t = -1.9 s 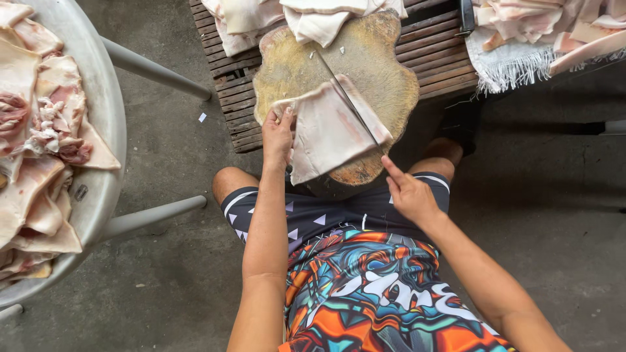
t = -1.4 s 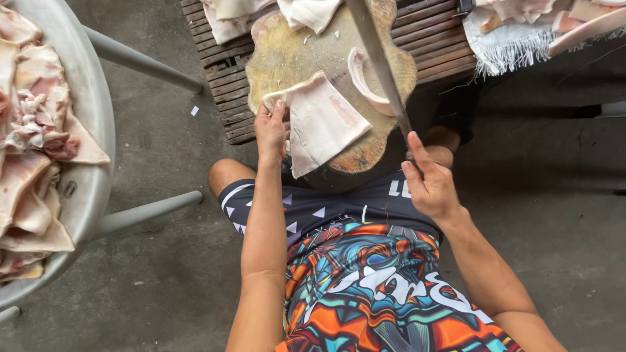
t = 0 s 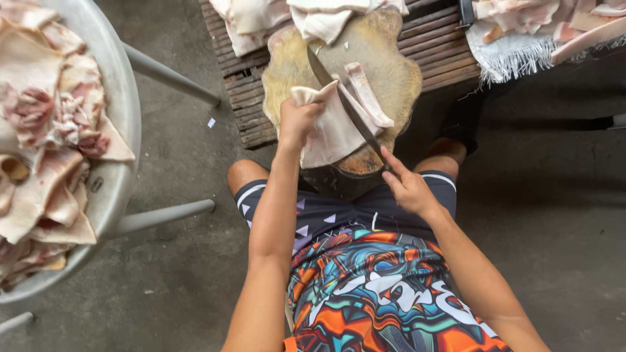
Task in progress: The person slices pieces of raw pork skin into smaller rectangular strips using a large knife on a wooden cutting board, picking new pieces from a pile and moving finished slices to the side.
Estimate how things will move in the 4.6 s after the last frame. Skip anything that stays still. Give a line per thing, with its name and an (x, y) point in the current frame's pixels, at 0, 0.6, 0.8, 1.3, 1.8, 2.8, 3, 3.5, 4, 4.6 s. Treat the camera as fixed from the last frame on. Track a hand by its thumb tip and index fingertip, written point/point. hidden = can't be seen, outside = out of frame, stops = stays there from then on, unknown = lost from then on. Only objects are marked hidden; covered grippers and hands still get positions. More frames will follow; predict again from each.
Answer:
large knife: (354, 115) (362, 98) (337, 102) (474, 123) (366, 99) (358, 112) (364, 107) (358, 116) (350, 105) (350, 106)
rectangular piece of pork skin: (331, 127) (329, 119) (326, 119) (327, 121) (337, 117) (326, 123) (326, 120) (325, 124) (315, 124) (321, 133)
left hand: (320, 103)/(316, 97) (291, 126)/(285, 122) (296, 123)/(292, 118) (292, 130)/(291, 123) (311, 120)/(311, 118) (304, 124)/(306, 122) (304, 124)/(304, 120) (304, 136)/(304, 130) (304, 132)/(305, 128) (308, 116)/(309, 108)
right hand: (388, 180)/(386, 153) (393, 170)/(394, 141) (372, 182)/(371, 155) (416, 203)/(433, 186) (396, 175)/(397, 146) (391, 182)/(392, 154) (395, 179)/(397, 148) (386, 208)/(394, 188) (384, 174)/(383, 146) (380, 170)/(381, 140)

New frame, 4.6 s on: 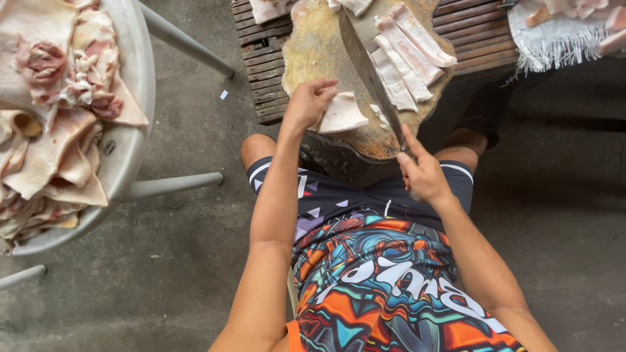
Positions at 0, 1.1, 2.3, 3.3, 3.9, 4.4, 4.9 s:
large knife: (376, 86) (356, 99) (347, 92) (322, 106) (328, 109) (343, 113) (323, 111)
rectangular piece of pork skin: (340, 113) (349, 108) (314, 98) (321, 117) stops
left hand: (329, 93)/(331, 85) (323, 107)/(324, 101) (306, 105)/(304, 98) (303, 128)/(298, 125) (302, 131)/(297, 127) (303, 136)/(301, 132) (304, 129)/(303, 121)
right hand: (400, 157)/(404, 125) (386, 172)/(386, 144) (383, 171)/(385, 140) (368, 181)/(364, 153) (370, 177)/(366, 149) (378, 191)/(380, 167) (367, 182)/(363, 158)

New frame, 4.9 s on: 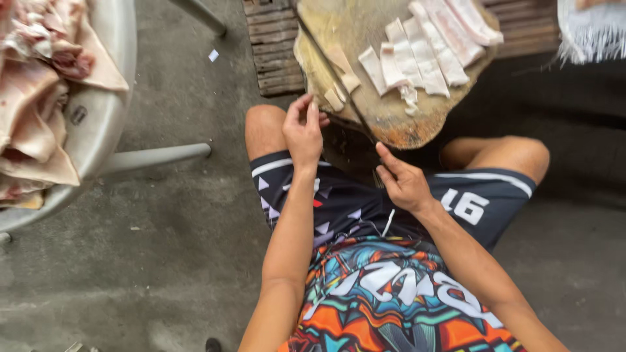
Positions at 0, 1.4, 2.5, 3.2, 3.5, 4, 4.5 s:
large knife: (340, 86) (339, 84) (327, 97) (327, 81) (403, 62) (481, 71) (476, 67)
rectangular piece of pork skin: (335, 96) (318, 96) (314, 102) (322, 97) hidden hidden hidden
left hand: (314, 105)/(313, 95) (308, 101)/(309, 95) (307, 106)/(306, 101) (313, 91)/(315, 85) (379, 116)/(345, 68) (371, 73)/(361, 57) (401, 101)/(394, 94)
right hand: (381, 171)/(382, 145) (380, 191)/(382, 161) (362, 178)/(361, 148) (369, 178)/(371, 149) (404, 172)/(422, 140) (444, 160)/(477, 130) (442, 159)/(470, 127)

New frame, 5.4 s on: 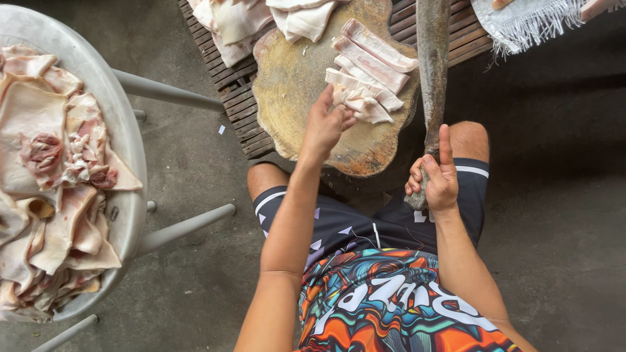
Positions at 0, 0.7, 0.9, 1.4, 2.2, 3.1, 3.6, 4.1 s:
large knife: (433, 78) (441, 63) (430, 67) (425, 84) (400, 104) outside outside (453, 11)
bunch of pork skin strips: (370, 73) (366, 94) (359, 95) (370, 92) (352, 93) outside hidden hidden
small pork skin bits: hidden hidden hidden (340, 123) (340, 123) (340, 123) (354, 117) (368, 136)
left hand: (344, 106)/(332, 81) (356, 113)/(367, 80) (353, 125)/(359, 71) (344, 116)/(361, 68) (340, 113)/(336, 92) outside (371, 140)/(370, 103) (368, 155)/(380, 136)
right hand: (426, 159)/(444, 127) (434, 150)/(454, 117) (428, 153)/(446, 121) (426, 171)/(442, 138) (413, 186)/(421, 154) outside (587, 74)/(611, 10) (497, 107)/(506, 55)

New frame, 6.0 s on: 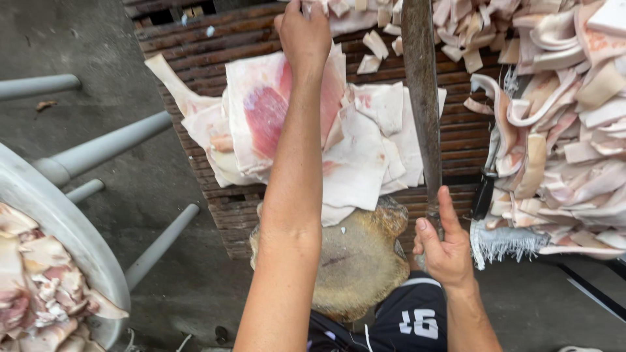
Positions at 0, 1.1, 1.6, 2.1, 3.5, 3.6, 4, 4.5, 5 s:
large knife: (425, 117) (502, 129) (477, 140) (469, 162) (371, 242) (371, 242) (368, 252) stops
large sheet of pork skin: (315, 6) outside (373, 23) (373, 69) (307, 221) (308, 222) (308, 223) (315, 214) (312, 218)
right hand: (422, 227)/(444, 190) (463, 240)/(502, 208) (451, 250)/(484, 217) (432, 268)/(465, 241) (363, 285)/(379, 260) (360, 285)/(378, 260) (356, 287)/(375, 265) stops

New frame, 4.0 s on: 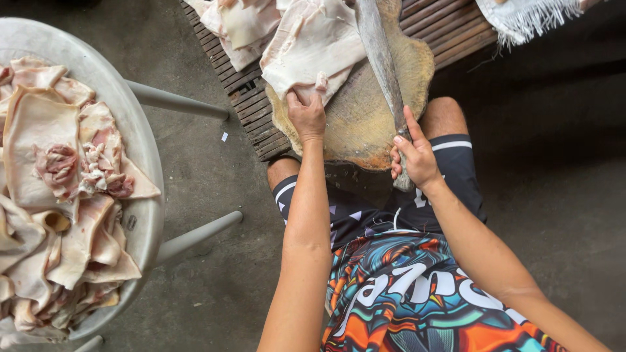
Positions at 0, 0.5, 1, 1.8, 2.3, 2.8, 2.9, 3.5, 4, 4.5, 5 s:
large knife: (388, 83) (387, 75) (388, 76) (387, 69) (386, 72) stops
large sheet of pork skin: (311, 51) (315, 42) (313, 44) (315, 41) (313, 39) (314, 42) (315, 43) (314, 44) (313, 46) (320, 38) (315, 47)
left hand: (313, 91)/(302, 81) (315, 89)/(303, 82) (319, 87)/(307, 84) (315, 87)/(305, 80) (312, 91)/(302, 82) (312, 93)/(303, 86) (312, 93)/(303, 87) (304, 95)/(297, 93) (317, 88)/(315, 83) (349, 18)/(350, 8) (309, 72)/(278, 57)

